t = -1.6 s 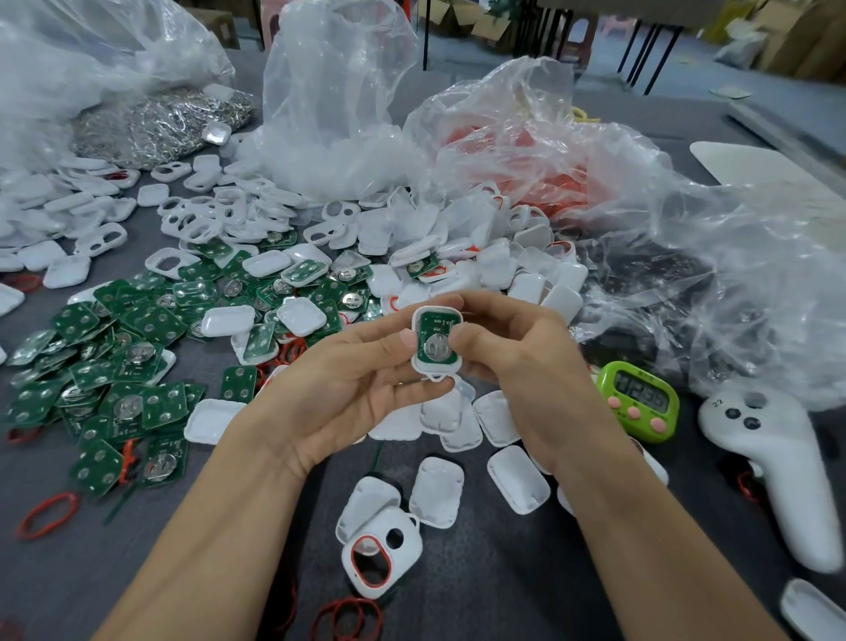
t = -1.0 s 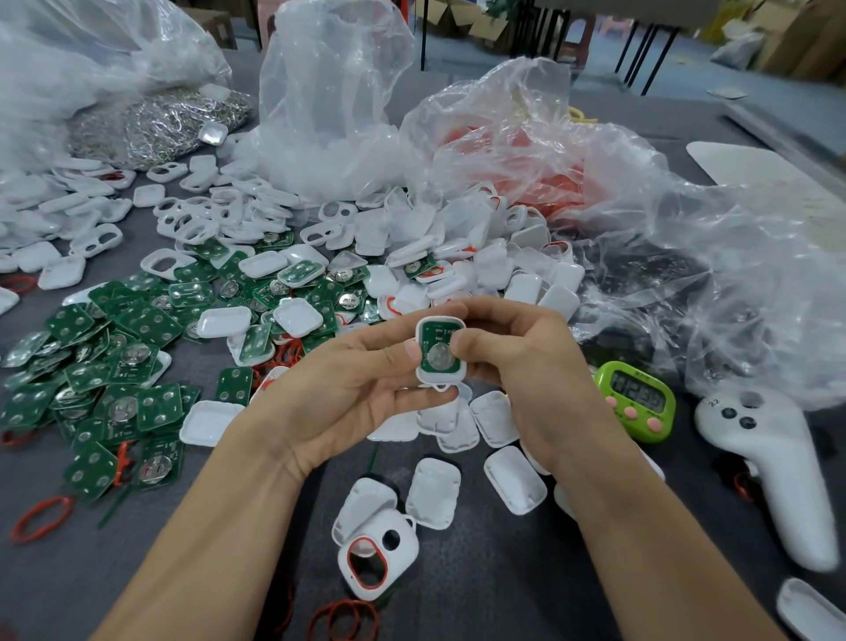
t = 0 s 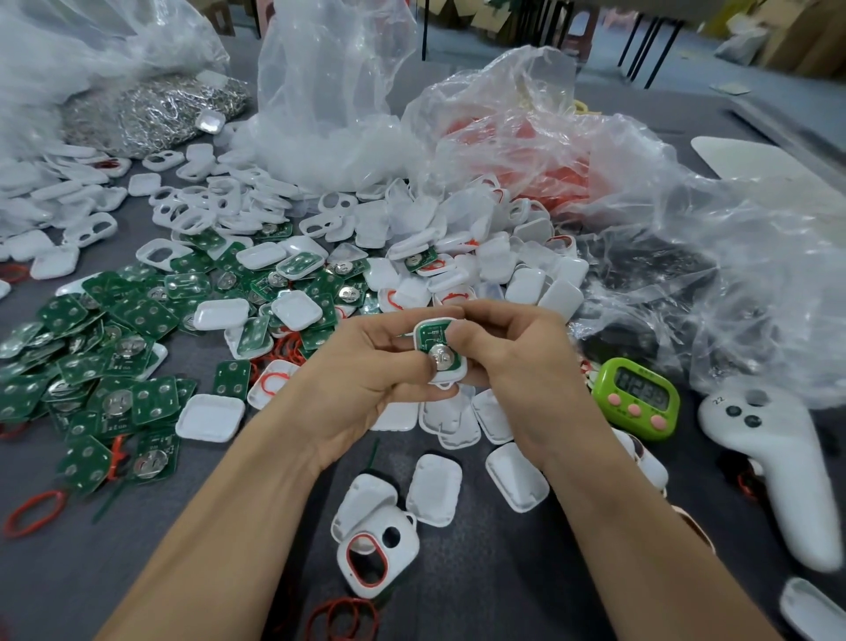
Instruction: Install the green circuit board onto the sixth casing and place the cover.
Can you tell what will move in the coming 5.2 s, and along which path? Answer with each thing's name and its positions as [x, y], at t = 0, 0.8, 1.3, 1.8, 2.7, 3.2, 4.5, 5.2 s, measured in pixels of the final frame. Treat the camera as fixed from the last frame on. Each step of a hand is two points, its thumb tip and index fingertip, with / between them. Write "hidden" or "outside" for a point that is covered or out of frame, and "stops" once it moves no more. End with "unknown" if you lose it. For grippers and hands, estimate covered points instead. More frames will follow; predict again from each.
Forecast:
white casing with red-rimmed black face: [440, 352] [433, 360] [428, 351] [428, 351] [418, 351] [432, 346] stops
green circuit board: [439, 346] [432, 358] [430, 342] [429, 341] [421, 352] [432, 341] stops
left hand: [446, 369]/[467, 315] [428, 351]/[457, 327] [424, 350]/[455, 317] [425, 350]/[453, 320] [429, 340]/[442, 326] [430, 360]/[456, 321] [425, 341]/[447, 320] [435, 344]/[459, 319]
right hand: [446, 330]/[430, 313] [438, 337]/[424, 315] [433, 358]/[417, 322] [430, 359]/[413, 321] [433, 366]/[413, 317] [442, 347]/[431, 313] [572, 304]/[549, 275] [476, 342]/[476, 319]

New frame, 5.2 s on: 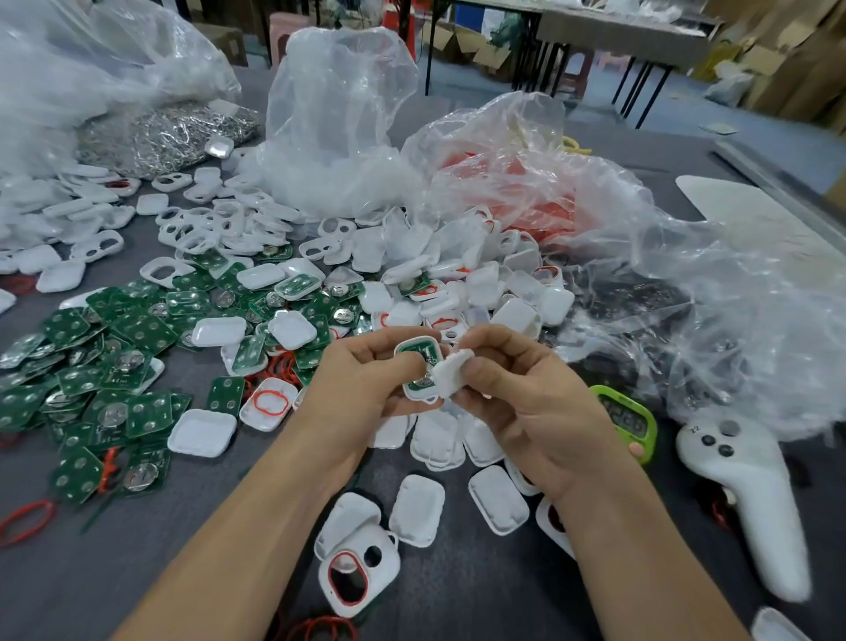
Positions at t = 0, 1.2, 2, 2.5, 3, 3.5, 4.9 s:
white casing with red-rimmed black face: [419, 369] [420, 369] [406, 356] [419, 360] [422, 360] [421, 360] [432, 373]
green circuit board: [420, 361] [423, 366] [404, 343] hidden hidden hidden hidden
white back cover: [452, 373] [494, 389] [440, 353] [428, 353] [426, 354] [425, 354] [432, 369]
left hand: [424, 367]/[447, 344] [422, 369]/[443, 346] [410, 357]/[427, 329] [412, 355]/[436, 330] [424, 358]/[438, 328] [423, 354]/[433, 328] [434, 357]/[449, 336]
right hand: [461, 367]/[461, 345] [479, 403]/[470, 365] [428, 362]/[455, 349] [409, 362]/[439, 353] [413, 366]/[444, 365] [407, 354]/[432, 341] [442, 348]/[433, 354]

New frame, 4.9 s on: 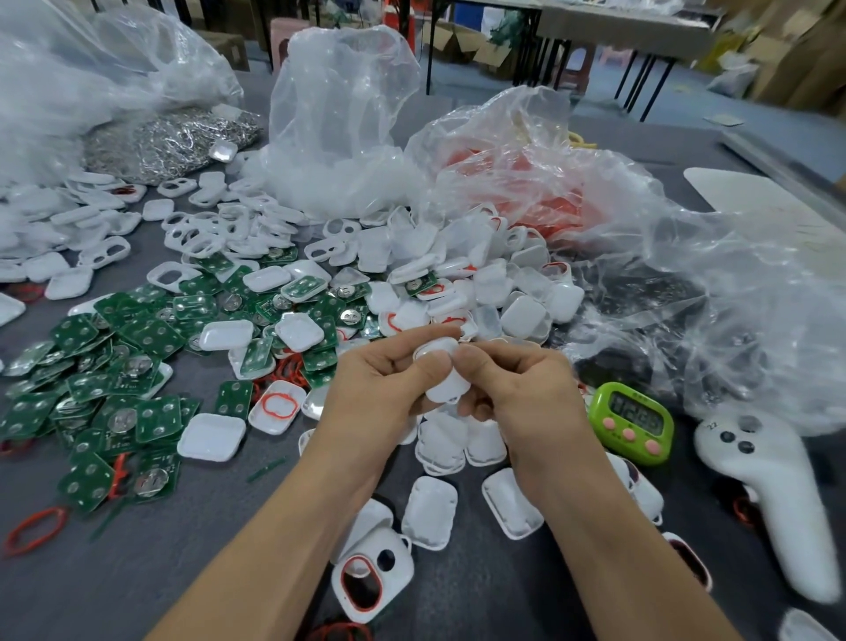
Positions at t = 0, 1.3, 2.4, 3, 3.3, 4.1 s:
white casing with red-rimmed black face: [442, 373] [440, 384] [448, 373] [447, 361] [439, 353] [471, 365]
white back cover: [442, 369] [440, 381] [448, 371] [448, 357] [439, 351] hidden
left hand: [443, 357]/[458, 335] [428, 357]/[444, 341] [467, 374]/[435, 417] [460, 369]/[448, 403] [445, 365]/[410, 397] [455, 367]/[470, 345]
right hand: [451, 347]/[442, 354] [457, 360]/[440, 353] [459, 358]/[441, 369] [466, 362]/[449, 355] [453, 343]/[438, 359] [465, 362]/[448, 353]

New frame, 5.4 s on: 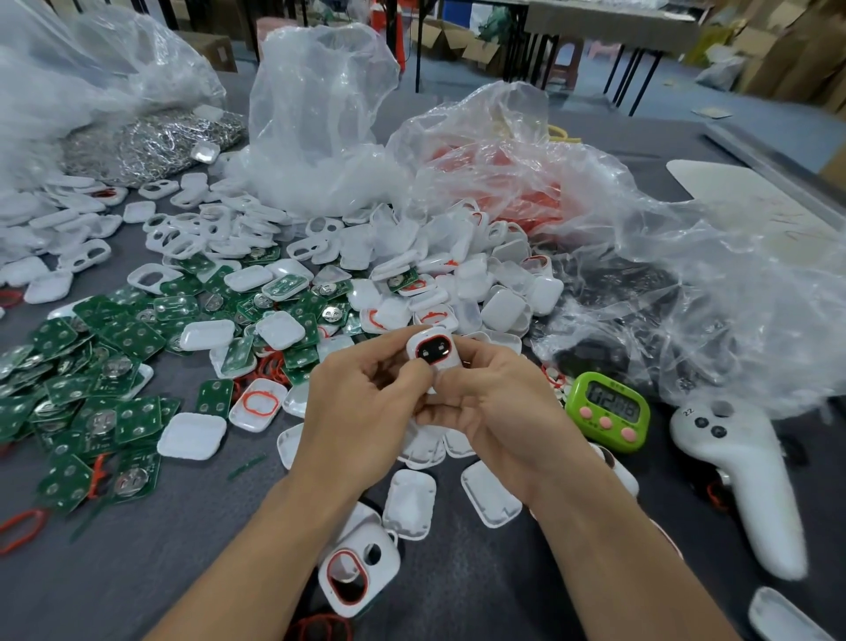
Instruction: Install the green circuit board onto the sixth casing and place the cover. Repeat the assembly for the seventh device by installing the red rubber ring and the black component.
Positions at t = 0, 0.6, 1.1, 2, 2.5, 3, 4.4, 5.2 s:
white casing with red-rimmed black face: [435, 357] [437, 368] [589, 412] [504, 490] stops
white casing with oval opening: hidden hidden hidden hidden hidden [295, 262] [404, 322] [420, 323]
left hand: [423, 365]/[449, 333] [422, 354]/[451, 331] [417, 359]/[423, 327] [427, 363]/[423, 311] [373, 303]/[368, 278] [298, 287]/[305, 278] [416, 315]/[417, 308] [414, 336]/[457, 317]
right hand: [424, 391]/[398, 363] [434, 353]/[411, 360] [576, 398]/[570, 406] [439, 357]/[424, 333] [372, 238]/[378, 199] [322, 246]/[306, 245] [454, 338]/[450, 332] [460, 332]/[453, 313]

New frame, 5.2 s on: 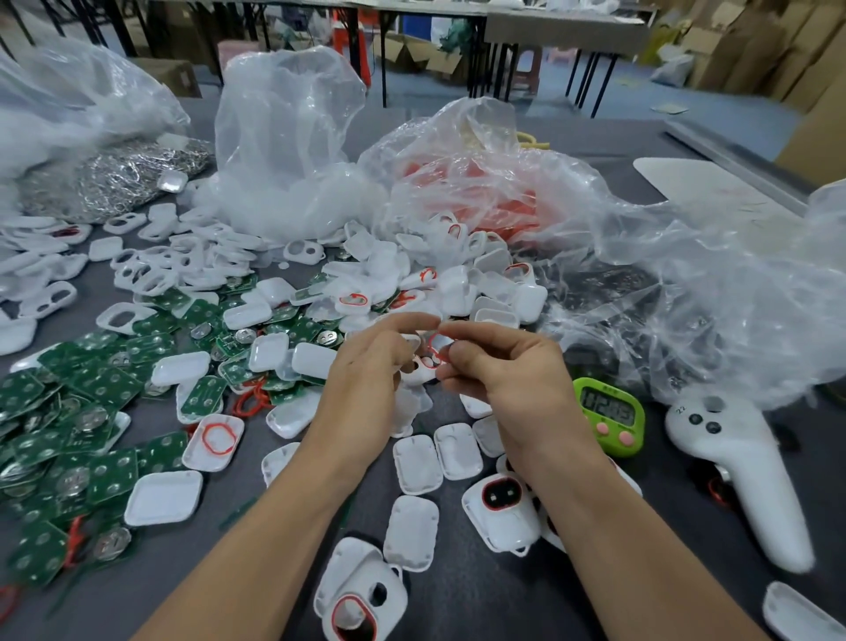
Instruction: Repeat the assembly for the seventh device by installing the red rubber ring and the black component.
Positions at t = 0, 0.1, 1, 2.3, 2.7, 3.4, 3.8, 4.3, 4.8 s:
white casing with oval opening: [408, 346] [405, 340] [420, 350] [448, 366] [439, 370] [444, 373] [432, 374] [426, 368] [445, 372]
red rubber ring: [438, 344] [440, 340] [433, 362] [459, 362] [443, 362] [451, 358] [442, 362] [430, 368] [447, 362]
left hand: [403, 360]/[445, 337] [386, 333]/[428, 314] [425, 374]/[433, 304] [464, 363]/[485, 351] [454, 376]/[470, 355] [442, 365]/[458, 347] [432, 362]/[435, 343] [426, 345]/[427, 337] [441, 366]/[447, 337]
right hand: [449, 350]/[440, 332] [454, 352]/[443, 330] [438, 356]/[434, 342] [471, 348]/[466, 356] [453, 351]/[445, 351] [457, 356]/[451, 337] [453, 364]/[431, 341] [440, 361]/[434, 346] [457, 367]/[453, 352]

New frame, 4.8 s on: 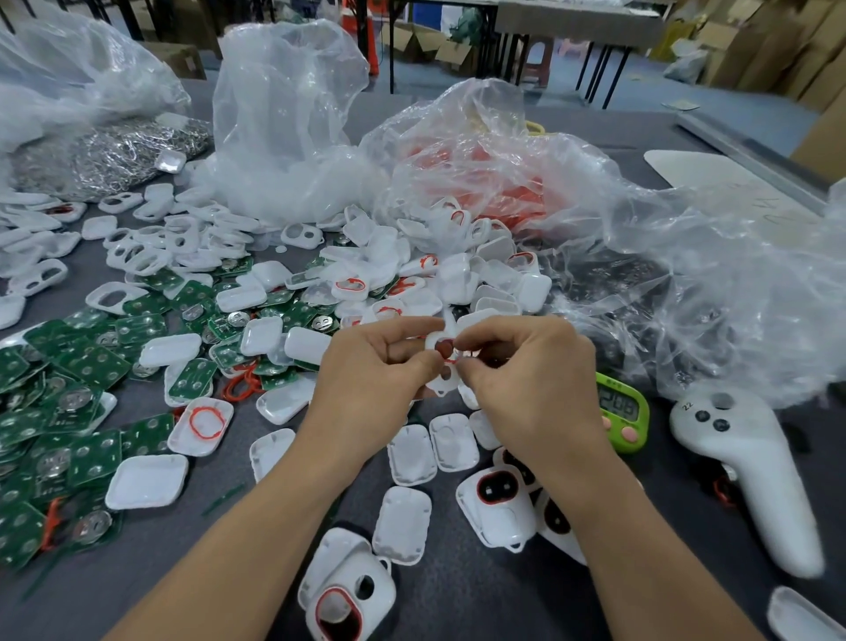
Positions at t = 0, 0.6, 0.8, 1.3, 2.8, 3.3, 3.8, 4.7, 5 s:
white casing with oval opening: [442, 361] [439, 361] [437, 369] [430, 372] [437, 358] [420, 348] [419, 335] [386, 332] [413, 340]
red rubber ring: [444, 350] [440, 349] [439, 355] [435, 355] [440, 348] [424, 338] [422, 320] [389, 315] hidden
black oval component: hidden hidden hidden hidden hidden hidden hidden [446, 296] [447, 319]
left hand: [438, 355]/[445, 324] [436, 357]/[438, 327] [434, 363]/[441, 340] [425, 360]/[438, 341] [444, 359]/[459, 325] [412, 318]/[420, 310] [403, 310]/[441, 294] [392, 320]/[411, 291] [427, 340]/[432, 304]
right hand: [455, 355]/[451, 340] [455, 350]/[439, 327] [452, 358]/[434, 336] [437, 365]/[436, 338] [445, 366]/[452, 346] [432, 358]/[424, 345] [478, 333]/[469, 322] [448, 300]/[440, 283] [455, 322]/[439, 306]

